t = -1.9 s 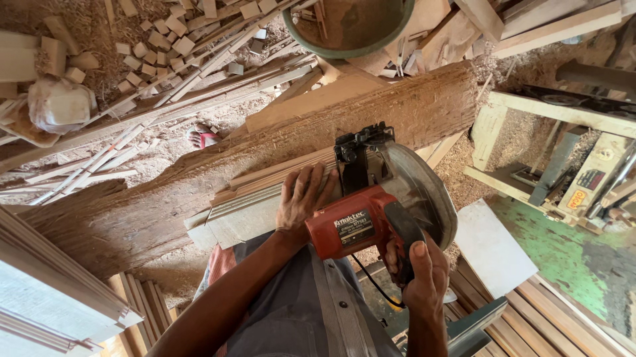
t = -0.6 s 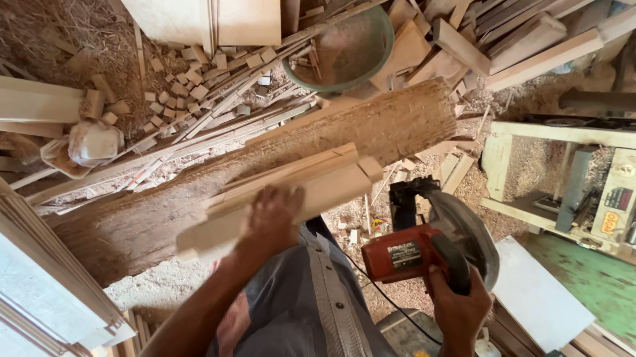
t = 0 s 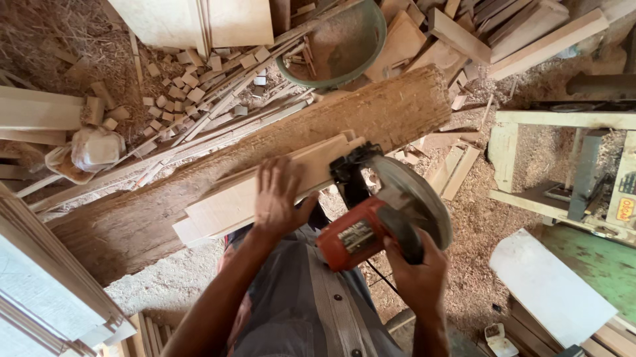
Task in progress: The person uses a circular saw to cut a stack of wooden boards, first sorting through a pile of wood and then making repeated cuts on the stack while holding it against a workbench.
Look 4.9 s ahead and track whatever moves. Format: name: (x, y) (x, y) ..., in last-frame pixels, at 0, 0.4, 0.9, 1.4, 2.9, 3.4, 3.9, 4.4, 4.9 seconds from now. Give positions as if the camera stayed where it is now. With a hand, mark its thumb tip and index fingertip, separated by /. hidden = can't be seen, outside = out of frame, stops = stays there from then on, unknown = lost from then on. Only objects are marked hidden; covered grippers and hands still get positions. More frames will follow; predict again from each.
red circular saw: (383, 213) (348, 196) (346, 195) (344, 188) (336, 167) (323, 139) (405, 212) (423, 232) (427, 221)
long pale notched wooden board: (266, 193) (253, 188) (247, 188) (245, 187) (245, 183) (245, 183) (258, 180) (178, 158) (245, 181)
left hand: (315, 194)/(302, 162) (307, 183)/(298, 156) (304, 180)/(295, 154) (303, 178)/(295, 152) (301, 178)/(295, 151) (303, 189)/(293, 154) (303, 185)/(289, 150) (189, 155)/(166, 141) (280, 201)/(248, 178)
right hand: (389, 240)/(396, 230) (350, 224)/(362, 212) (349, 227)/(357, 216) (347, 221)/(356, 208) (341, 204)/(349, 197) (332, 176)/(345, 168) (409, 234)/(421, 227) (418, 250)/(430, 236) (420, 243)/(432, 225)

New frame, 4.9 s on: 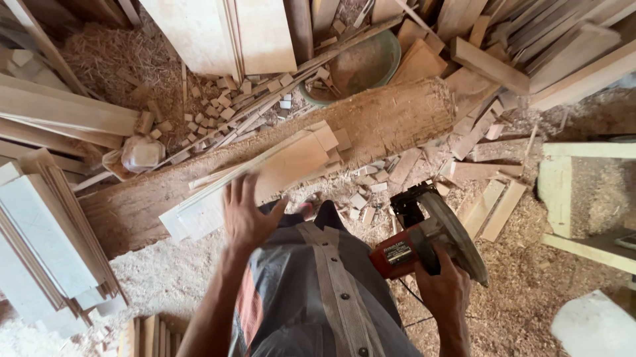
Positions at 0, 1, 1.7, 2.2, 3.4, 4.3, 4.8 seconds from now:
red circular saw: (427, 240) (307, 186) (304, 179) (304, 175) (286, 142) (404, 230) (328, 205)
long pale notched wooden board: (250, 182) (221, 178) (216, 181) (218, 184) (217, 183) (233, 171) (233, 185)
left hand: (280, 204)/(254, 181) (274, 174)/(265, 152) (273, 173)/(267, 149) (276, 174)/(269, 151) (277, 179)/(270, 150) (254, 188)/(241, 143) (281, 182)/(266, 149)
right hand: (419, 262)/(433, 245) (304, 214)/(313, 208) (302, 210)/(312, 204) (302, 207)/(311, 203) (285, 172)/(298, 165) (405, 258)/(420, 248) (328, 233)/(339, 224)

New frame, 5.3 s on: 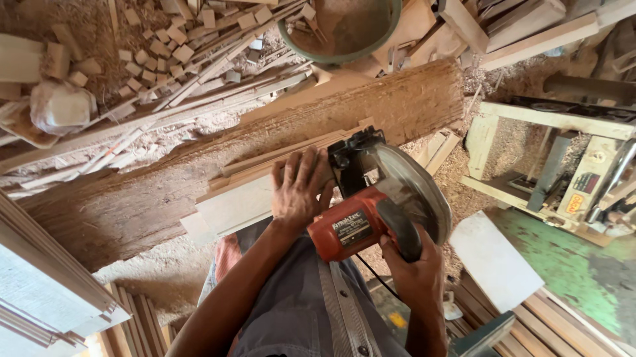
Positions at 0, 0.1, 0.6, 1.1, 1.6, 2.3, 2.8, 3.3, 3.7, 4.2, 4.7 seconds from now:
red circular saw: (380, 203) (378, 201) (376, 195) (373, 188) (372, 184) (367, 166) (423, 217) (457, 239) (463, 231) (443, 206) (438, 206)
long pale notched wooden board: (268, 195) (268, 193) (265, 192) (266, 189) (265, 192) (266, 192) (282, 192) (324, 179) (339, 195) (33, 317) outside
left hand: (332, 184)/(324, 152) (332, 182)/(324, 151) (330, 179)/(322, 148) (330, 179)/(323, 148) (331, 179)/(323, 149) (336, 187)/(323, 152) (336, 186)/(319, 149) (373, 168)/(358, 128) (341, 193)/(326, 155) (79, 280)/(42, 295) (6, 310)/outside
right hand: (384, 240)/(392, 229) (383, 238)/(392, 227) (382, 234)/(390, 225) (381, 229)/(389, 218) (380, 225)/(388, 215) (376, 204)/(387, 192) (437, 245)/(447, 236) (453, 256)/(467, 245) (457, 247)/(467, 235) (437, 227)/(446, 211) (424, 225)/(435, 206)

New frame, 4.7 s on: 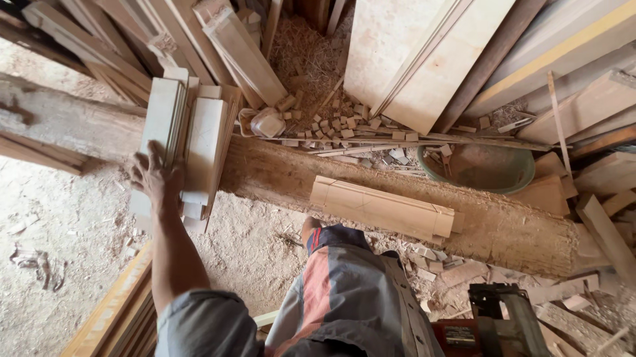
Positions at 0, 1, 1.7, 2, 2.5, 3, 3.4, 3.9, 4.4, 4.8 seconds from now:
red circular saw: (492, 325) (481, 349) (429, 242) (424, 237) (425, 229) (427, 222) (430, 213) (437, 193) (458, 304) outside
long pale notched wooden board: (159, 139) (141, 166) stops
shorter notched wooden board: (383, 208) (388, 213) (371, 192) (362, 190) (361, 188) (361, 189) (361, 191) (358, 193) (373, 201) (385, 206)
left hand: (179, 155)/(148, 144) (376, 229)/(391, 193) (395, 216)/(400, 191) (395, 214)/(401, 191) (394, 212)/(401, 191) (392, 212)/(400, 192) (387, 211)/(401, 193) (389, 225)/(400, 197) (383, 229)/(400, 199) (375, 227)/(390, 191)
right hand: (469, 334)/(488, 326) outside (419, 263)/(429, 263) (414, 263)/(421, 264) (416, 255)/(426, 254) (419, 247)/(428, 247) (423, 238)/(433, 237) (432, 219)/(441, 221) (455, 336)/(466, 336) outside

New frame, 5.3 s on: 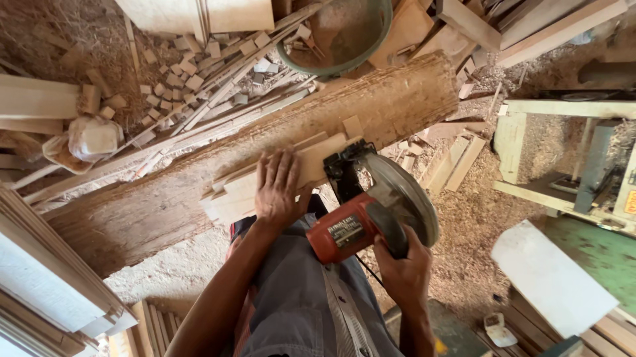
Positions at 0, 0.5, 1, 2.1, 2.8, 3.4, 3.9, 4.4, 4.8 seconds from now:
red circular saw: (373, 208) (346, 190) (343, 184) (338, 166) (329, 138) (426, 232) (468, 189) (452, 152) (448, 147)
shorter notched wooden board: (280, 181) (269, 177) (266, 177) (265, 173) (266, 178) (283, 174) (293, 167) (293, 159) (282, 143)
left hand: (313, 182)/(297, 151) (307, 176)/(299, 152) (307, 175)/(300, 152) (303, 172)/(299, 149) (300, 177)/(299, 151) (313, 181)/(301, 148) (300, 170)/(311, 138) (297, 166)/(297, 143) (286, 148)/(280, 128)
right hand: (379, 238)/(384, 229) (352, 224)/(358, 213) (350, 220)/(357, 208) (344, 202)/(351, 192) (339, 181)/(352, 164) (419, 250)/(433, 236) (430, 227)/(436, 195) (419, 199)/(400, 178) (408, 191)/(396, 173)

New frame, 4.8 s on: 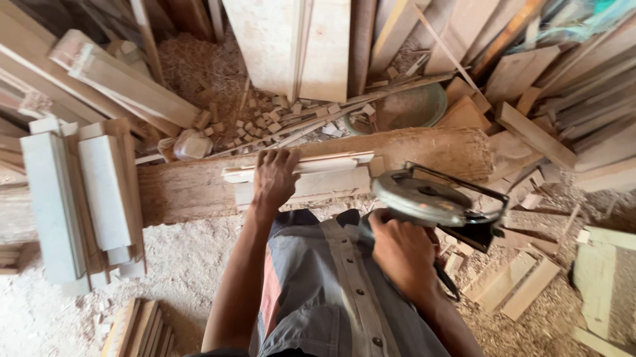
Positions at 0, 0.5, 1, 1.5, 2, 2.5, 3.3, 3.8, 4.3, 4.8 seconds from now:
red circular saw: (432, 203) (441, 208) (446, 214) (449, 226) (412, 245) (349, 211) (341, 206) (343, 200) (343, 193) (341, 180)
shorter notched wooden board: (298, 167) (315, 126) (286, 185) (295, 182) (304, 184) (296, 188) (287, 187) stops
left hand: (300, 172)/(300, 153) (298, 164)/(289, 151) (300, 196)/(305, 212) (297, 200)/(297, 158) (306, 200)/(306, 159) (316, 200)/(314, 172) (318, 194)/(317, 171) (318, 193)/(317, 169) (318, 193)/(317, 169) (314, 200)/(318, 171)
right hand: (387, 234)/(381, 216) (391, 235)/(390, 212) (399, 246)/(395, 215) (413, 259)/(419, 222) (397, 277)/(415, 250) (344, 231)/(358, 224) (334, 231)/(346, 226) (336, 227)/(348, 221) (337, 219)/(345, 218) (335, 206)/(345, 202)

